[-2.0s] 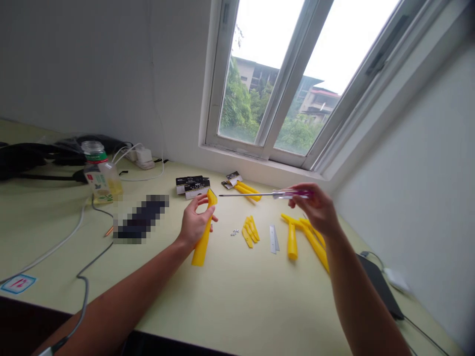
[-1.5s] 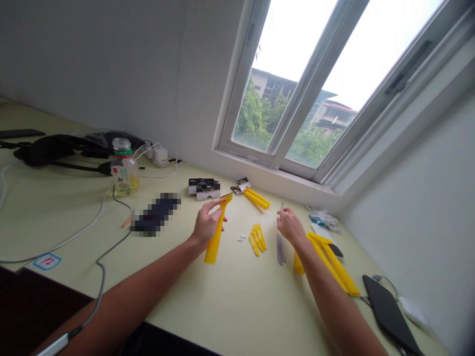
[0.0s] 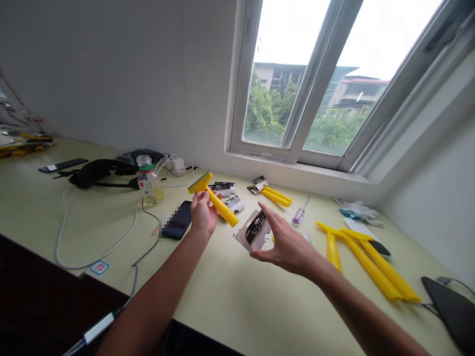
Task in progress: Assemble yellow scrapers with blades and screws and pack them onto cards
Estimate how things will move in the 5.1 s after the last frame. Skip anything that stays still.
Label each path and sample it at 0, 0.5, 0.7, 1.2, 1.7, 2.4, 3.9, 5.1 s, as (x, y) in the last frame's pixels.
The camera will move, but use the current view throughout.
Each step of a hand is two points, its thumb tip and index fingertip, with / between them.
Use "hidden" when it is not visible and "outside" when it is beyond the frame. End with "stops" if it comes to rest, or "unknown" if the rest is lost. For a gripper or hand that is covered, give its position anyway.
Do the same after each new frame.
yellow scraper with blade: (217, 202) (236, 205) (246, 207) (246, 208) (260, 209) (265, 217) (300, 256) (278, 199)
black and white packaging card: (255, 232) (266, 236) (265, 235) (271, 226) (281, 228) (279, 235) (289, 221) (261, 189)
left hand: (210, 193)/(207, 191) (218, 194)/(215, 194) (229, 199)/(224, 199) (229, 200)/(226, 197) (240, 204)/(236, 200) (246, 206)/(243, 202) (260, 221)/(257, 208) (260, 194)/(257, 191)
right hand: (255, 250)/(260, 202) (253, 260)/(256, 210) (247, 257)/(259, 207) (245, 247)/(267, 206) (251, 240)/(268, 200) (271, 230)/(270, 215) (276, 216)/(274, 211) (281, 222)/(276, 223)

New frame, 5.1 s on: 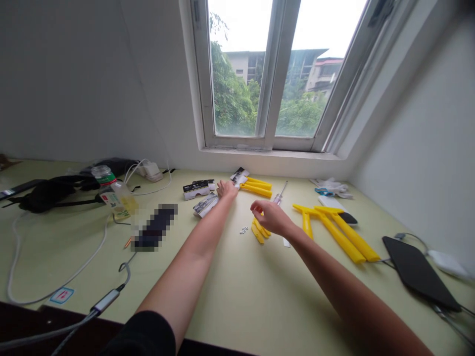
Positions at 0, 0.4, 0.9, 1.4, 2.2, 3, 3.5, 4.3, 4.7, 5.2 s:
yellow scraper handle: (339, 235) (337, 236) (335, 237) (294, 217) (235, 227) (239, 232) (241, 234) (243, 239) (241, 245) (228, 258)
metal scraper blade: hidden hidden hidden (286, 232) (287, 234) (285, 215) (262, 210) (263, 216) (260, 220) (248, 231)
left hand: (239, 187)/(235, 184) (238, 187)/(240, 187) (240, 229)/(244, 230) (247, 232)/(254, 228) (238, 226)/(238, 227) (244, 232)/(242, 232) (248, 238)/(245, 235) (250, 245)/(243, 242) (250, 244)/(249, 236) (246, 231)/(246, 236)
right hand: (256, 211)/(251, 212) (288, 218)/(280, 210) (322, 229)/(325, 223) (295, 214)/(289, 205) (283, 230)/(292, 228) (283, 214)/(288, 215) (258, 208)/(258, 202) (259, 212)/(259, 215) (254, 218)/(255, 222) (248, 226)/(245, 229)

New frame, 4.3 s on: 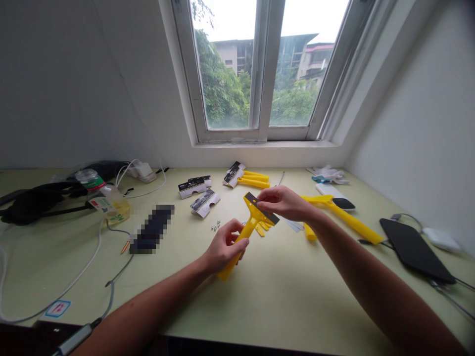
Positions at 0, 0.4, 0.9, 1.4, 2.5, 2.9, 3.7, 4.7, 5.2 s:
yellow scraper handle: (243, 236) (241, 244) (230, 260) stops
metal scraper blade: (262, 209) (260, 213) (248, 225) (244, 224) (246, 225) (247, 227) (245, 228) (244, 222) (244, 220)
yellow clamp plate: (259, 230) (259, 228) (258, 225) (258, 223) (274, 217) (258, 212) (246, 220) (242, 224) (242, 225)
left hand: (251, 239)/(244, 236) (251, 239)/(250, 230) (246, 226)/(246, 230) (244, 224)/(243, 230) (244, 224)/(243, 229) (243, 225)/(244, 228) (244, 226)/(244, 227) (242, 229)/(241, 225) (240, 219)/(242, 224)
right hand: (258, 205)/(258, 208) (254, 212)/(254, 215) (247, 220)/(245, 223) (259, 216)/(259, 210) (271, 207)/(261, 201) (261, 205)/(262, 201) (249, 218)/(251, 222) (246, 223)/(240, 226) (245, 222)/(237, 222)

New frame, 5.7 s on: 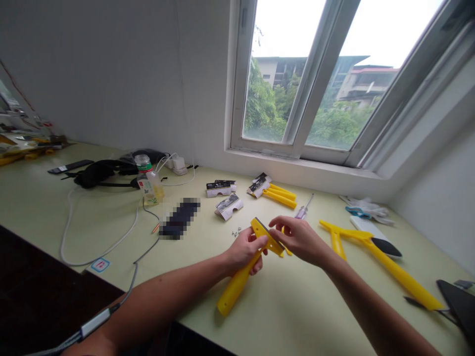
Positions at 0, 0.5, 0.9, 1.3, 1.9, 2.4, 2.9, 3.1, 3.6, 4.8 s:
yellow scraper handle: (248, 266) (248, 269) (233, 241) (233, 243) (235, 246) (243, 258) (249, 270) stops
metal scraper blade: (270, 234) (274, 238) (248, 210) (247, 211) (251, 213) (263, 227) (275, 241) (275, 242) (280, 247) (281, 251)
yellow clamp plate: (266, 238) (270, 242) (246, 214) (245, 215) (249, 218) (260, 231) (270, 244) (270, 245) (273, 249) (274, 252)
left hand: (269, 236)/(266, 238) (275, 246)/(269, 245) (250, 215)/(247, 219) (249, 212)/(245, 216) (252, 217)/(249, 220) (263, 232)/(261, 234) (274, 244)/(268, 247) (274, 245)/(269, 248) (278, 252)/(269, 256) (279, 253)/(272, 259)
right hand: (271, 232)/(270, 233) (273, 234)/(273, 241) (275, 228)/(268, 228) (270, 235)/(267, 240) (268, 235)/(268, 240) (281, 224)/(278, 225) (264, 233)/(263, 236) (264, 233)/(263, 227) (265, 237)/(259, 230) (266, 238)/(259, 226)

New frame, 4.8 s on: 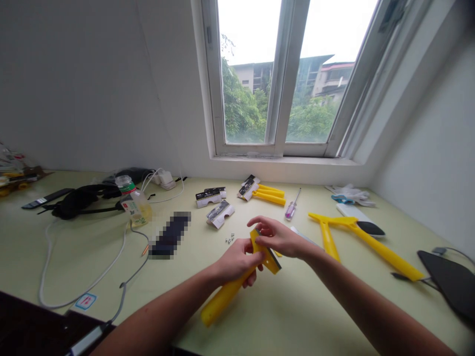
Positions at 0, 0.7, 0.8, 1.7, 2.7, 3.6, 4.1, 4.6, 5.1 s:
yellow scraper handle: (242, 275) (242, 274) (241, 273) (236, 253) (216, 214) (231, 247) (230, 251) stops
metal scraper blade: (271, 250) (271, 249) (270, 250) (268, 245) (230, 199) (242, 208) (242, 212) stops
yellow clamp plate: (265, 252) (265, 252) (264, 252) (263, 247) (228, 203) (240, 214) (241, 218) stops
small metal screw: hidden hidden hidden hidden (233, 236) (252, 217) (251, 220) stops
left hand: (269, 253)/(264, 259) (269, 254)/(264, 259) (268, 253)/(264, 259) (254, 252)/(266, 248) (224, 212)/(227, 203) (241, 220)/(246, 221) (248, 230)/(248, 224) (247, 229)/(243, 223) (245, 228)/(241, 223)
right hand: (256, 240)/(248, 229) (258, 242)/(248, 230) (258, 241)/(249, 229) (261, 230)/(256, 218) (236, 233)/(234, 238) (253, 217)/(253, 219) (252, 222)/(253, 224) (265, 207)/(263, 203) (286, 215)/(287, 213)

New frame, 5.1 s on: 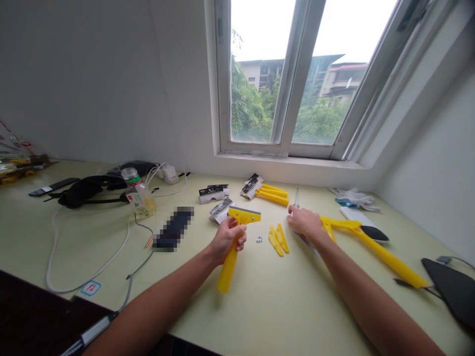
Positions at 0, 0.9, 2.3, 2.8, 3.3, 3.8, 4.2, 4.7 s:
purple-handled screwdriver: (296, 207) (317, 205) (288, 206) (297, 209) (307, 207) (295, 207) (296, 208) (295, 203)
yellow scraper handle: (232, 250) (234, 249) (229, 243) (229, 242) (229, 241) (227, 237) stops
metal scraper blade: (246, 211) (246, 211) (235, 206) (237, 204) (236, 202) (230, 199) stops
yellow clamp plate: (244, 217) (244, 217) (234, 211) (236, 210) (235, 208) (229, 205) stops
small metal screw: (253, 219) (255, 218) (243, 211) (245, 210) (244, 209) (238, 205) (236, 203) (235, 203)
left hand: (250, 226)/(245, 220) (250, 227)/(247, 222) (244, 219)/(238, 215) (244, 218)/(238, 215) (244, 217)/(239, 215) (239, 213)/(233, 212) stops
right hand: (290, 215)/(290, 213) (327, 187)/(335, 190) (304, 211)/(296, 192) (310, 220)/(306, 207) (319, 201)/(322, 197) (305, 213)/(306, 198) (314, 220)/(309, 205) (314, 207)/(316, 183)

